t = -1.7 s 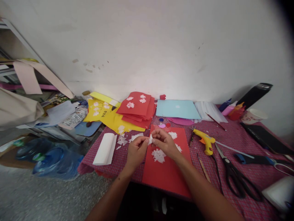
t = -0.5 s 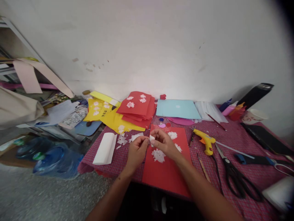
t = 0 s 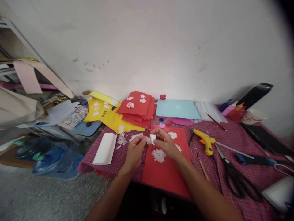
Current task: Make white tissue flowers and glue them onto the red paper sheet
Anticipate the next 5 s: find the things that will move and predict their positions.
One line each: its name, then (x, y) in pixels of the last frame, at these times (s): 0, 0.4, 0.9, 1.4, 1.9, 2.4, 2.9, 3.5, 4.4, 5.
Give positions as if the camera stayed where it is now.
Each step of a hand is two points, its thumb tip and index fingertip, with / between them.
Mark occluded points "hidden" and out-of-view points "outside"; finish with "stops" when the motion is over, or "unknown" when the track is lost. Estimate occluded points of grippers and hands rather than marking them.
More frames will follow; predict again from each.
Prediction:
thin white tissue square: (148, 141) (147, 141) (134, 137) hidden hidden hidden hidden hidden hidden hidden
left hand: (146, 139)/(148, 139) (145, 138)/(145, 139) (131, 135)/(133, 136) (125, 142)/(130, 136) (149, 142)/(152, 139) (151, 143)/(152, 139) (149, 142)/(151, 141) (148, 142)/(149, 143) stops

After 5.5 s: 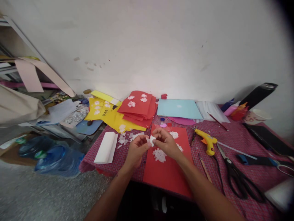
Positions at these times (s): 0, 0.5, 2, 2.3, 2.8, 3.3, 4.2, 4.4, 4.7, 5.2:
small folded white tissue stack: (153, 141) (154, 140) (158, 132) (158, 128) (157, 130) (157, 128) (159, 128) (155, 126) (140, 118) (109, 115)
left hand: (151, 143)/(148, 139) (145, 140)/(144, 138) (158, 134)/(158, 125) (157, 130)/(157, 125) (158, 132)/(159, 127) (155, 127)/(155, 130) (156, 129)/(158, 129) (153, 125)/(153, 127) (137, 118)/(137, 120) (106, 117)/(109, 118)
right hand: (152, 141)/(154, 135) (156, 139)/(156, 133) (161, 133)/(162, 128) (161, 131)/(163, 128) (158, 132)/(159, 130) (160, 132)/(163, 133) (160, 131)/(162, 135) (161, 131)/(160, 134) (160, 131)/(161, 135) (130, 133)/(129, 133)

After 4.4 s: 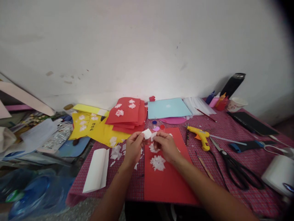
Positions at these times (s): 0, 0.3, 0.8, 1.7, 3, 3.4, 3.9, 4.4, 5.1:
small folded white tissue stack: (147, 134) (129, 128) (93, 132) (147, 136) (148, 136) stops
left hand: (144, 133)/(145, 135) (126, 129)/(126, 131) (89, 136)/(93, 136) (145, 137)/(147, 136) (148, 139)/(148, 136) (149, 140)/(150, 137) (146, 138)/(150, 138) stops
right hand: (153, 138)/(154, 141) (153, 137)/(155, 142) (122, 147)/(121, 146) (148, 137)/(150, 140) stops

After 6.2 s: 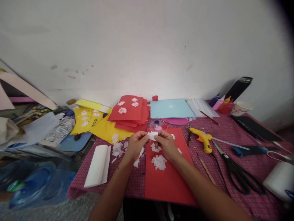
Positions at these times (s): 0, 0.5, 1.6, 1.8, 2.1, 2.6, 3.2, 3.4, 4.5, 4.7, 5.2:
thin white tissue square: hidden hidden hidden hidden hidden (151, 137) (150, 138) (149, 137) (136, 145) (136, 148) hidden
left hand: (150, 136)/(149, 136) (147, 134)/(145, 135) (144, 132)/(143, 133) (146, 134)/(147, 133) (150, 138)/(152, 136) (153, 144)/(153, 137) (150, 138)/(149, 133) (147, 134)/(148, 132) (135, 145)/(135, 141) (134, 137)/(134, 132) (149, 142)/(151, 139)

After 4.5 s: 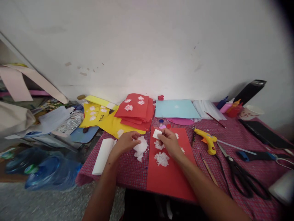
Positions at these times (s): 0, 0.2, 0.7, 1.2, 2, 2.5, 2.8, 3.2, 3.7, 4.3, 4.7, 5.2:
thin white tissue square: hidden hidden hidden hidden hidden hidden hidden hidden (148, 133) (147, 132) (137, 129) hidden
left hand: (140, 140)/(140, 137) (139, 132)/(139, 128) (154, 138)/(156, 135) (154, 138)/(155, 134) (151, 135)/(153, 136) (152, 136)/(151, 138) (153, 137)/(151, 140) (152, 136)/(152, 139) (148, 132)/(147, 134) (146, 131)/(144, 133) (136, 130)/(136, 131) (142, 135)/(144, 134)
right hand: (159, 135)/(161, 138) (157, 135)/(161, 138) (156, 135)/(157, 137) (156, 135)/(154, 138) (156, 134)/(157, 139) (156, 135)/(157, 140) (156, 135)/(156, 139) (156, 135)/(158, 139) (157, 135)/(158, 139) (158, 134)/(159, 138) stops

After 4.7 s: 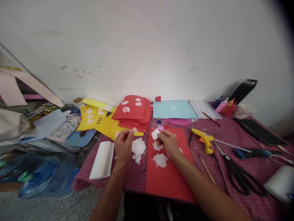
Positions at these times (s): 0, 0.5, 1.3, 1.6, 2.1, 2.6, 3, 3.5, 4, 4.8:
thin white tissue square: hidden hidden hidden (149, 135) (145, 135) (140, 144) hidden hidden hidden hidden
left hand: (133, 132)/(133, 133) (139, 137)/(141, 136) (152, 140)/(152, 135) (149, 137)/(151, 137) (143, 135)/(143, 137) (138, 149)/(139, 146) (151, 141)/(153, 137) (153, 139)/(153, 135) (150, 137)/(152, 136) (151, 137)/(151, 138)

